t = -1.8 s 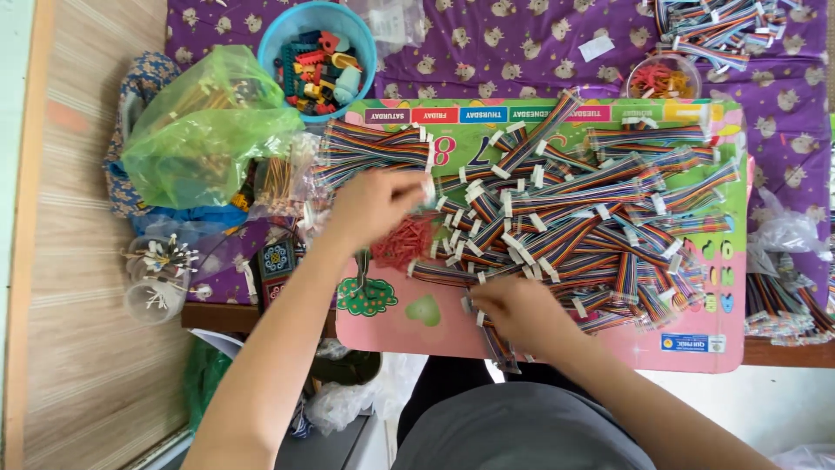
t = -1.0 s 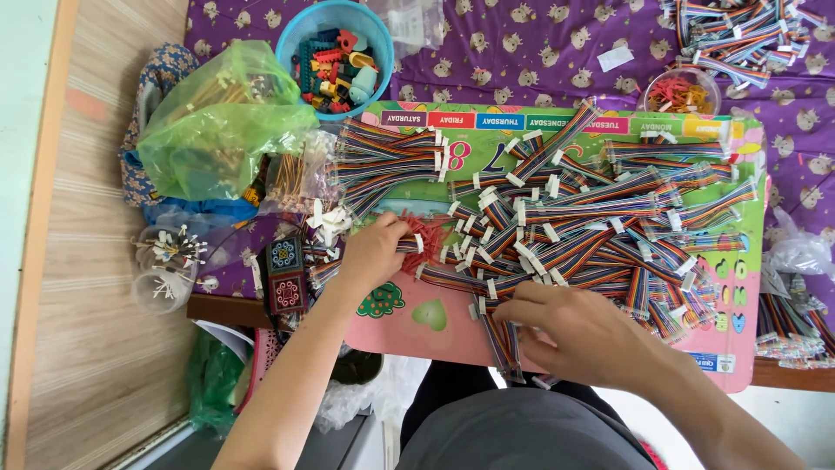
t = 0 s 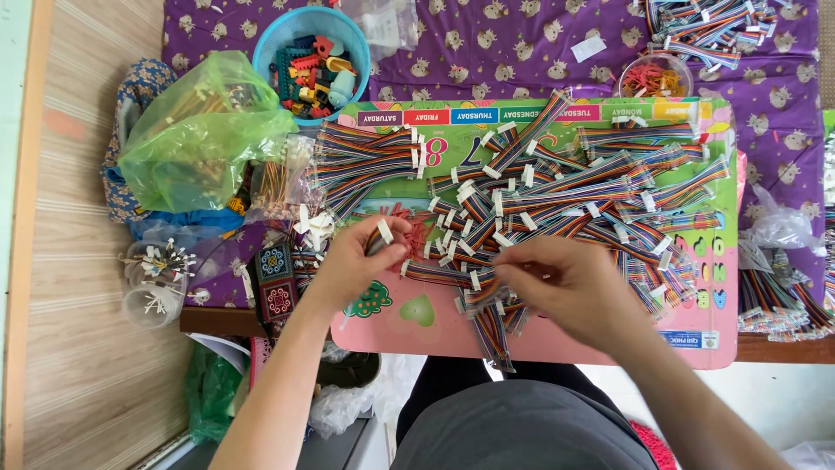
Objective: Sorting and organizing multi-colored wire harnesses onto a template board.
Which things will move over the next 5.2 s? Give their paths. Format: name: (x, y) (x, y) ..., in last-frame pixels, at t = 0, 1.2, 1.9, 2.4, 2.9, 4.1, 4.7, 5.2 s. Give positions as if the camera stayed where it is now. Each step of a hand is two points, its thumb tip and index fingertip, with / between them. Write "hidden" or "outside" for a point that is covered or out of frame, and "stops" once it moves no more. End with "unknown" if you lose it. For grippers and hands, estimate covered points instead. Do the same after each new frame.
rainbow ribbon cable with white connector: (342, 258) (386, 301) (408, 297) (357, 151) (321, 217) (391, 262) (403, 296) (393, 283)
rainbow ribbon cable with white connector: (493, 290) (408, 288) (418, 287) (351, 137) hidden hidden hidden hidden
rainbow ribbon cable with white connector: (528, 133) (528, 133) (528, 133) (528, 133) (526, 138) (432, 265) (437, 281) (423, 270)
left hand: (401, 255)/(408, 232) (458, 302)/(465, 276) (464, 303)/(474, 272) (405, 150)/(411, 135) (363, 220)/(361, 213) (441, 257)/(467, 229) (458, 277)/(477, 272) (467, 283)/(470, 245)
right hand: (509, 278)/(497, 266) (472, 287)/(460, 290) (478, 297)/(459, 296) (529, 152)/(516, 146) (496, 174)/(481, 168) (477, 235)/(463, 259) (476, 258)/(469, 277) (473, 264)/(470, 274)

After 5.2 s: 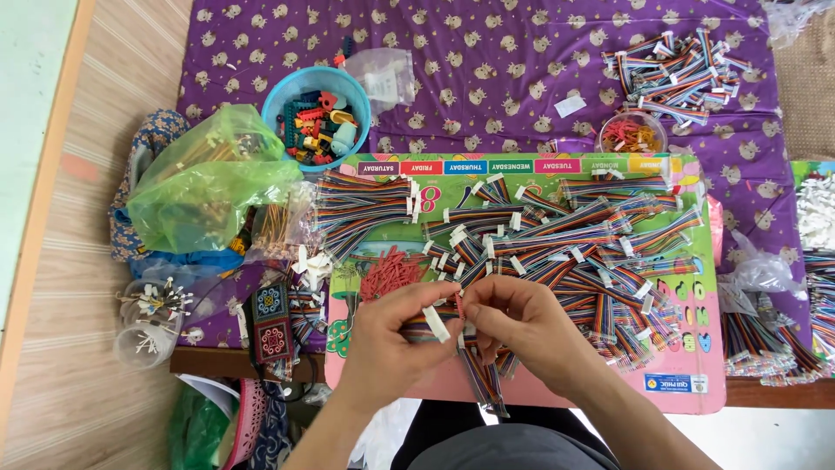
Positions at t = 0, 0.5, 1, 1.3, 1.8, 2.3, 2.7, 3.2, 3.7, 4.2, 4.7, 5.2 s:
rainbow ribbon cable with white connector: (389, 326) (394, 320) (402, 321) (415, 320) (363, 192) (337, 257) (356, 261) (363, 296) (387, 313) (383, 311) (400, 304) (387, 234)
rainbow ribbon cable with white connector: (417, 313) (415, 307) (418, 309) (422, 310) (357, 179) hidden hidden hidden hidden hidden hidden hidden
rainbow ribbon cable with white connector: hidden hidden hidden hidden hidden (550, 224) (560, 247) (394, 340) (408, 300) (401, 298) (409, 295) (385, 225)
left hand: (459, 326)/(461, 291) (444, 332)/(472, 293) (451, 329)/(469, 287) (463, 334)/(472, 304) (410, 186)/(416, 174) (384, 254)/(371, 258) (392, 261)/(385, 255) (424, 285)/(434, 274) (450, 321)/(445, 286) (455, 317)/(457, 292) (448, 311)/(462, 287) (435, 238)/(440, 226)
right hand: (464, 307)/(462, 317) (477, 309)/(465, 329) (483, 313)/(463, 311) (478, 321)/(457, 322) (502, 256)/(501, 225) (537, 224)/(527, 214) (596, 214)/(585, 198) (440, 275)/(427, 296) (466, 299)/(450, 286) (462, 305)/(449, 301) (465, 307)/(448, 300) (504, 253)/(486, 252)

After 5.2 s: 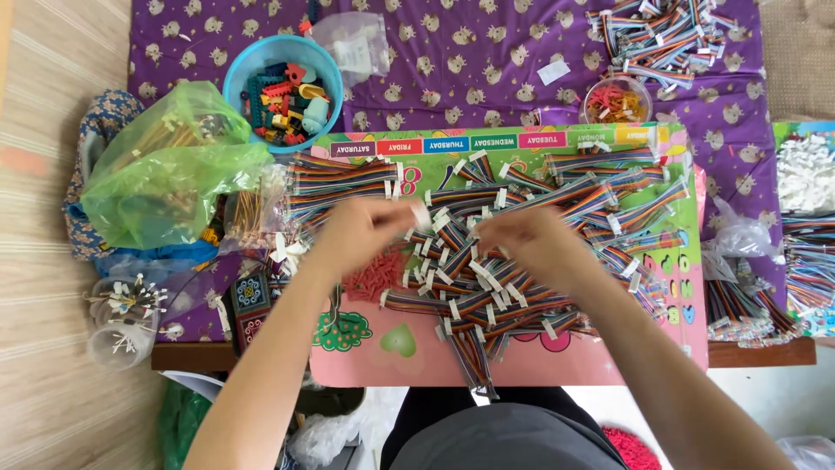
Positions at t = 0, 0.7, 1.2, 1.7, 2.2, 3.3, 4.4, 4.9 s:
rainbow ribbon cable with white connector: (365, 222) (343, 245) (337, 264) (407, 299) (394, 303) (394, 306) (330, 177) (329, 236)
rainbow ribbon cable with white connector: hidden (546, 182) (534, 228) (417, 285) (415, 286) (411, 290) (325, 167) hidden
left hand: (417, 224)/(423, 210) (380, 249)/(374, 243) (386, 253)/(392, 245) (439, 272)/(462, 256) (455, 295)/(457, 259) (450, 379)/(461, 268) (378, 167)/(382, 153) (366, 238)/(362, 234)
right hand: (491, 237)/(472, 236) (498, 233)/(495, 215) (557, 182)/(537, 187) (462, 264)/(451, 258) (476, 280)/(458, 265) (474, 294)/(458, 288) (522, 258)/(509, 237) (516, 257)/(501, 250)

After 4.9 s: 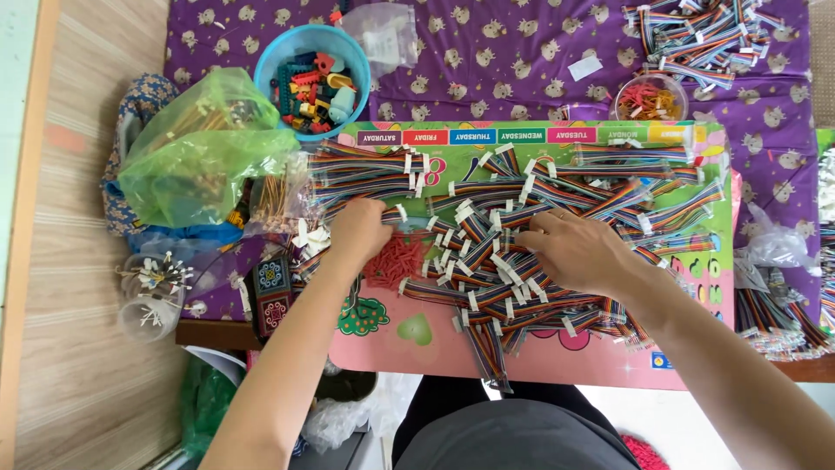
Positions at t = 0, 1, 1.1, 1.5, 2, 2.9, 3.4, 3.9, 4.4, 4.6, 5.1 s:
rainbow ribbon cable with white connector: (352, 226) (431, 295) (432, 300) (423, 289) (411, 288) (434, 285) (384, 194) (335, 213) (343, 228) (356, 222) (444, 306)
rainbow ribbon cable with white connector: hidden (455, 280) (453, 279) (444, 274) (443, 276) (441, 275) (378, 182) (353, 133) stops
rainbow ribbon cable with white connector: hidden hidden hidden hidden hidden hidden hidden (602, 199) (709, 213) (751, 236) (450, 366)
left hand: (389, 229)/(385, 225) (480, 279)/(506, 267) (476, 284)/(505, 272) (488, 294)/(489, 254) (497, 288)/(497, 254) (484, 292)/(496, 257) (433, 194)/(442, 176) (373, 220)/(374, 206) (372, 217)/(376, 216) (393, 228)/(393, 213) (492, 282)/(516, 266)
right hand: (539, 255)/(524, 247) (503, 251)/(485, 261) (503, 258)/(488, 257) (504, 273)/(501, 230) (502, 279)/(484, 275) (500, 285)/(482, 277) (528, 202)/(520, 196) (548, 180)/(537, 160) (737, 206)/(706, 178) (798, 193)/(816, 194) (516, 260)/(499, 261)

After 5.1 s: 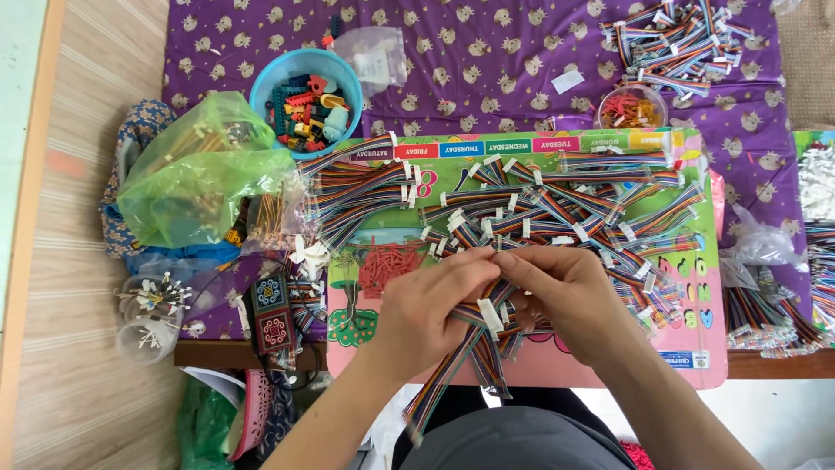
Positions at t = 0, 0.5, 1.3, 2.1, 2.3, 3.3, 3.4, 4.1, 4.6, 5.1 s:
rainbow ribbon cable with white connector: (437, 309) (423, 297) (416, 299) (416, 293) (426, 294) (333, 206) (321, 239) (352, 252) (415, 299) (418, 307)
rainbow ribbon cable with white connector: (446, 368) (443, 280) (435, 282) (429, 282) (434, 285) hidden hidden hidden hidden hidden
rainbow ribbon cable with white connector: hidden hidden hidden hidden hidden hidden hidden (580, 245) (424, 265) (429, 281)
left hand: (483, 284)/(505, 268) (484, 311)/(487, 270) (480, 363)/(489, 269) (464, 299)/(477, 267) (477, 304)/(490, 274) (375, 211)/(372, 202) (360, 242)/(357, 233) (398, 241)/(396, 240) (466, 299)/(471, 259) (477, 300)/(487, 268)
right hand: (505, 264)/(490, 266) (508, 282)/(497, 260) (496, 300)/(483, 287) (495, 297)/(478, 292) (495, 303)/(477, 297) (541, 182)/(526, 162) (546, 179)/(533, 167) (664, 230)/(647, 208) (483, 278)/(492, 235) (491, 288)/(477, 292)

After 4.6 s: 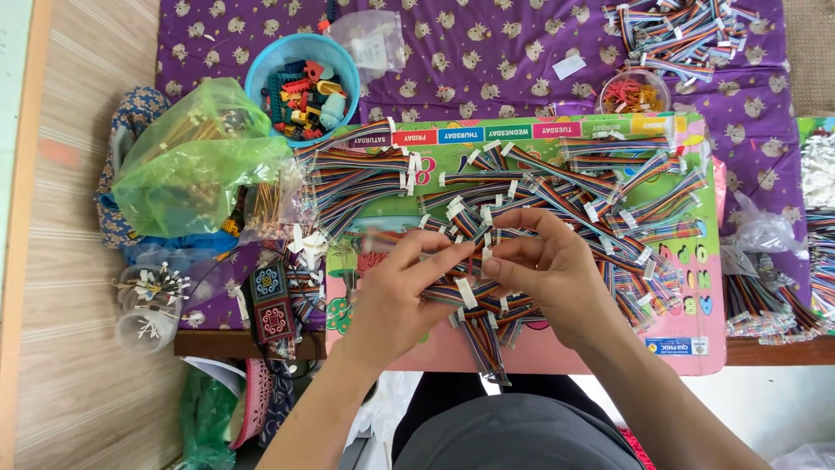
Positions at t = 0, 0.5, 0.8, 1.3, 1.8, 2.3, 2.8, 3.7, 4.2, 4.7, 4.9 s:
rainbow ribbon cable with white connector: (415, 287) (417, 295) (418, 288) (432, 286) (365, 183) (335, 189) (349, 241) (387, 278) (398, 286) (398, 277) (400, 278)
rainbow ribbon cable with white connector: (424, 253) (429, 269) (434, 266) (437, 273) (360, 170) hidden hidden hidden hidden hidden hidden
rainbow ribbon cable with white connector: hidden hidden hidden hidden hidden (553, 160) (623, 164) (407, 307) (404, 274) (414, 259) (419, 264)
left hand: (467, 287)/(471, 247) (478, 288)/(487, 255) (489, 337)/(494, 247) (485, 295)/(498, 262) (413, 183)/(418, 170) (379, 183)/(373, 168) (383, 239)/(385, 220) (438, 279)/(447, 245) (443, 279)/(459, 258) (462, 281)/(466, 251) (452, 345)/(464, 242)
right hand: (484, 266)/(492, 223) (491, 276)/(477, 280) (497, 269)/(483, 274) (495, 290)/(477, 289) (521, 190)/(511, 191) (525, 163)/(513, 142) (606, 118)/(589, 104) (450, 256)/(443, 257) (466, 271)/(459, 270) (474, 268)/(458, 268) (488, 266)/(472, 264)

